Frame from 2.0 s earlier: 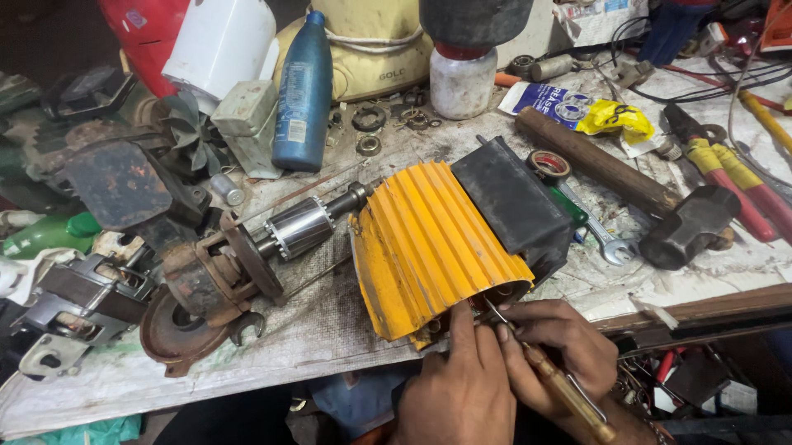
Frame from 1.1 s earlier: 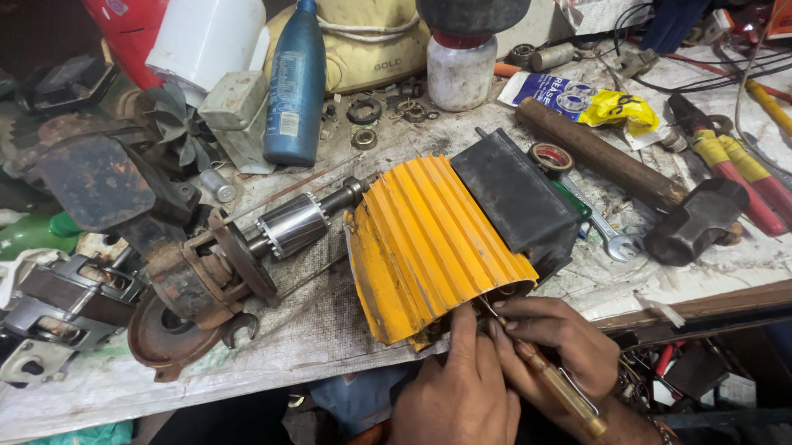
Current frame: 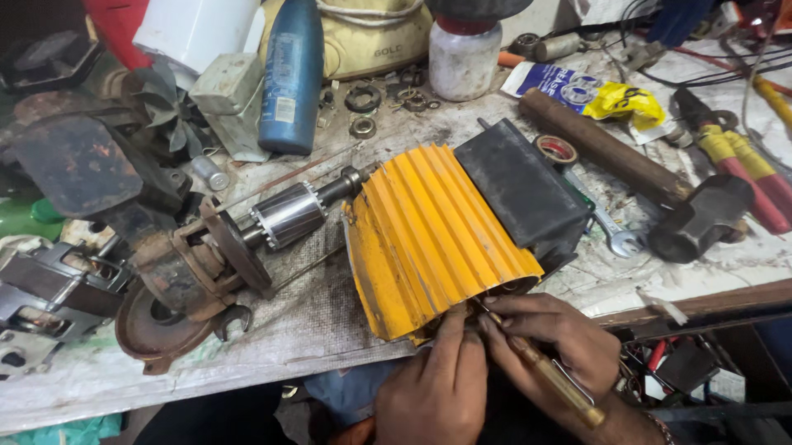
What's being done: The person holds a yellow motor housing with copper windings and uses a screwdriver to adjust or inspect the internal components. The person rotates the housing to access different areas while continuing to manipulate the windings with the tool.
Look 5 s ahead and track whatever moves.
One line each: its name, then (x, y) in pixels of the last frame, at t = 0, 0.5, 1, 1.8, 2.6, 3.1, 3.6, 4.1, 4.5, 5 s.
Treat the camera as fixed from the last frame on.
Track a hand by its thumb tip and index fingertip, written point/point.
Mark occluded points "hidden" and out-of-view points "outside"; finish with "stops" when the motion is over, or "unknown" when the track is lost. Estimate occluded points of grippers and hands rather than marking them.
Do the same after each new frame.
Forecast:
amber-handled screwdriver: (538, 362) (521, 362) (527, 380) (505, 387) (502, 392) (512, 381) (515, 375) (518, 378) (513, 372) (513, 371)
left hand: (476, 335)/(466, 339) (467, 335)/(458, 345) (461, 350)/(455, 361) (455, 360)/(453, 354) (461, 373)/(460, 330) (477, 361)/(464, 321) (487, 359)/(464, 320) (491, 360)/(466, 321) (475, 330)/(469, 320) (470, 345)/(465, 331)
right hand: (485, 328)/(513, 320) (473, 330)/(495, 322) (477, 342)/(500, 335) (468, 350)/(477, 336) (467, 364)/(484, 335) (471, 352)/(489, 327) (471, 347)/(491, 327) (475, 348)/(490, 324) (475, 339)/(491, 325) (476, 333)/(500, 333)

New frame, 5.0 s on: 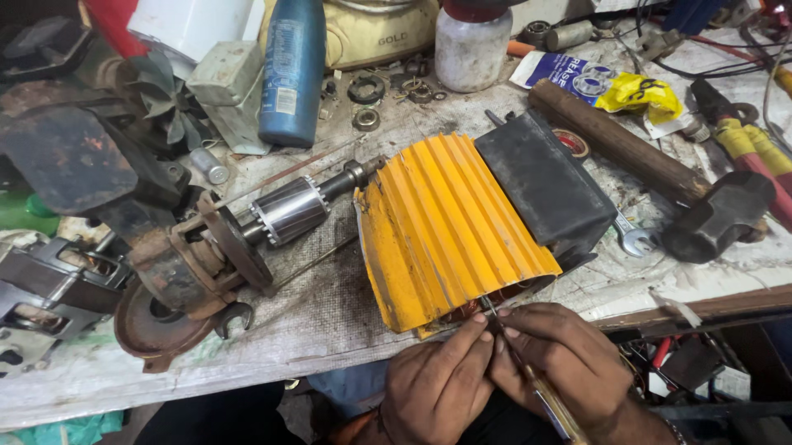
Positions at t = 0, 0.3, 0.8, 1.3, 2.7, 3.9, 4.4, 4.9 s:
yellow finned motor housing: (455, 227) (454, 229) (453, 229) (454, 230) (455, 233) (458, 243) (446, 245) (451, 240)
left hand: (485, 348)/(481, 333) (484, 354)/(482, 337) (488, 351)/(484, 325) (499, 354)/(487, 319) (487, 358)/(486, 320) (488, 372)/(484, 337) (474, 363)/(474, 349) (515, 374)/(481, 342)
right hand: (492, 335)/(517, 336) (494, 335)/(521, 337) (486, 333)/(515, 328) (488, 339)/(515, 322) (484, 335)/(514, 327) (490, 343)/(504, 331) (485, 342)/(491, 324) (493, 343)/(499, 328)

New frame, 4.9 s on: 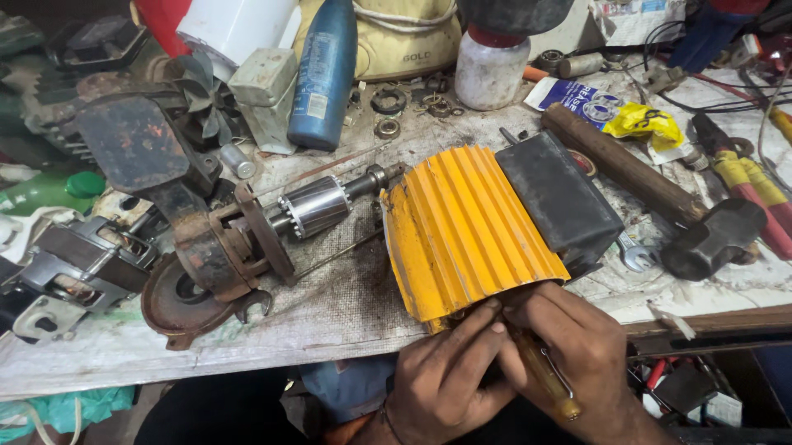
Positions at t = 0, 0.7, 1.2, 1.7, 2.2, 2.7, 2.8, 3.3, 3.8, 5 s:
yellow finned motor housing: (474, 230) (474, 232) (472, 234) (473, 235) (472, 235) (474, 233) (474, 233) (459, 227) (447, 230) (447, 232)
amber-handled screwdriver: (535, 356) (540, 367) (530, 365) (516, 354) (516, 358) (525, 373) (520, 363) (508, 346) (503, 362) (508, 358)
left hand: (522, 355)/(494, 322) (508, 366)/(507, 333) (504, 356)/(500, 329) (504, 356)/(487, 319) (510, 360)/(491, 321) (493, 394)/(486, 360) (441, 350)/(423, 297) (460, 299)/(437, 161) (446, 304)/(426, 167) (449, 312)/(427, 170)
right hand: (503, 326)/(510, 312) (511, 331)/(526, 322) (505, 326)/(512, 311) (499, 327)/(501, 310) (501, 336)/(504, 317) (494, 327)/(510, 314) (492, 328)/(505, 315) (478, 310)/(498, 308) (476, 317)/(490, 314) (478, 325)/(495, 325)

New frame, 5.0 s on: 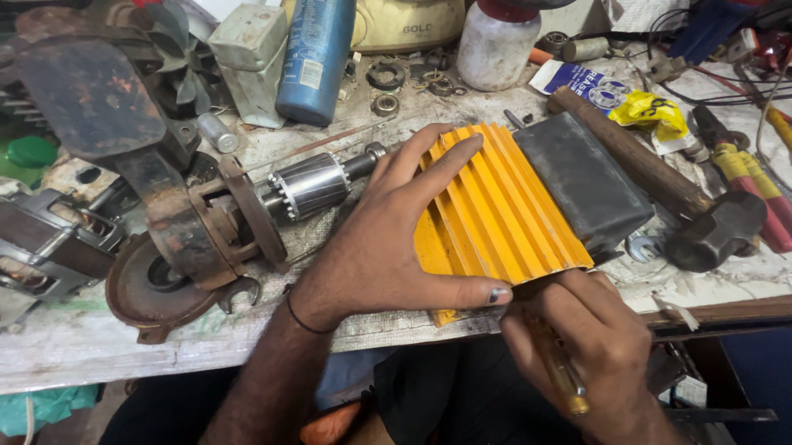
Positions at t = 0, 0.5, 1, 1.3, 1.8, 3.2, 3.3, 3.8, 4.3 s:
yellow finned motor housing: (489, 214) (489, 217) (496, 213) (500, 215) (499, 214) (509, 211) stops
amber-handled screwdriver: (548, 350) (558, 366) (520, 400) (513, 404) (520, 401) (572, 349) (564, 340) (554, 332) (550, 335)
left hand: (490, 301)/(464, 145) (489, 298)/(462, 148) (495, 300)/(467, 144) (499, 303)/(469, 147) (500, 304)/(469, 144) (500, 298)/(482, 139) (502, 296)/(484, 139) (508, 295)/(488, 136) (506, 300)/(483, 140)
right hand: (512, 315)/(535, 314) (516, 313)/(541, 318) (509, 389)/(510, 343) (502, 391)/(502, 345) (508, 387)/(513, 352) (520, 308)/(545, 301) (515, 301)/(540, 299) (507, 295)/(530, 288) (504, 292)/(526, 295)

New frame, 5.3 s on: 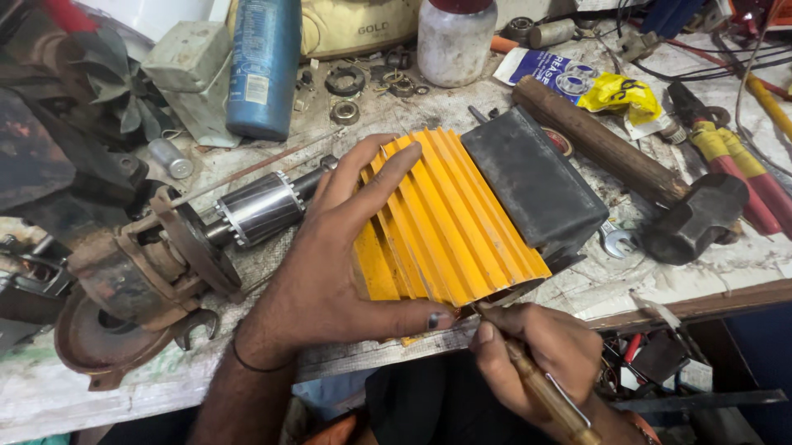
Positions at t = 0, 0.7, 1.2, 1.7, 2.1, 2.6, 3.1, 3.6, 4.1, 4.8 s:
yellow finned motor housing: (442, 226) (442, 228) (438, 228) (436, 229) (436, 232) (439, 222) (444, 225) (459, 228) (464, 227) (471, 237)
amber-handled screwdriver: (535, 376) (506, 356) (510, 376) (503, 382) (496, 390) (497, 370) (509, 376) (523, 379) (530, 378) (530, 384)
left hand: (442, 323)/(412, 149) (441, 325)/(410, 152) (437, 327)/(405, 153) (433, 328)/(401, 154) (433, 333)/(404, 156) (427, 330)/(398, 166) (424, 314)/(408, 170) (434, 321)/(425, 168) (435, 321)/(428, 165) (434, 361)/(427, 167)
right hand: (483, 322)/(489, 312) (461, 308)/(482, 311) (465, 315)/(485, 320) (463, 323)/(475, 318) (461, 326)/(474, 325) (468, 319)/(478, 302) (476, 321)/(485, 311) (485, 325)/(495, 309) (489, 325)/(501, 304) (490, 331)/(504, 317)

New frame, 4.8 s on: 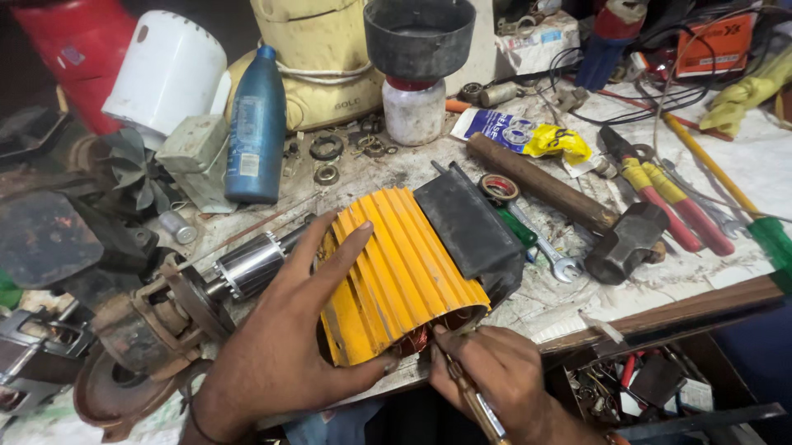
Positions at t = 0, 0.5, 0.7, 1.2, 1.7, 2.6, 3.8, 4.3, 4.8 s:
yellow finned motor housing: (400, 272) (393, 269) (393, 270) (389, 270) (385, 270) (381, 275) (343, 273) (343, 276) (338, 278)
amber-handled screwdriver: (467, 388) (466, 388) (465, 387) (453, 383) (449, 394) (537, 384) (538, 365) (453, 380) (453, 360)
left hand: (381, 370)/(362, 225) (371, 354)/(354, 226) (372, 356)/(357, 225) (368, 358)/(353, 225) (364, 359)/(347, 227) (360, 381)/(308, 213) (336, 314)/(273, 216) (342, 316)/(273, 214) (345, 321)/(270, 230)
right hand: (436, 348)/(443, 334) (435, 343)/(443, 331) (433, 341)/(441, 331) (423, 338)/(432, 326) (418, 342)/(438, 347) (482, 330)/(498, 314) (484, 327)/(487, 316) (397, 358)/(405, 329) (399, 334)/(416, 320)

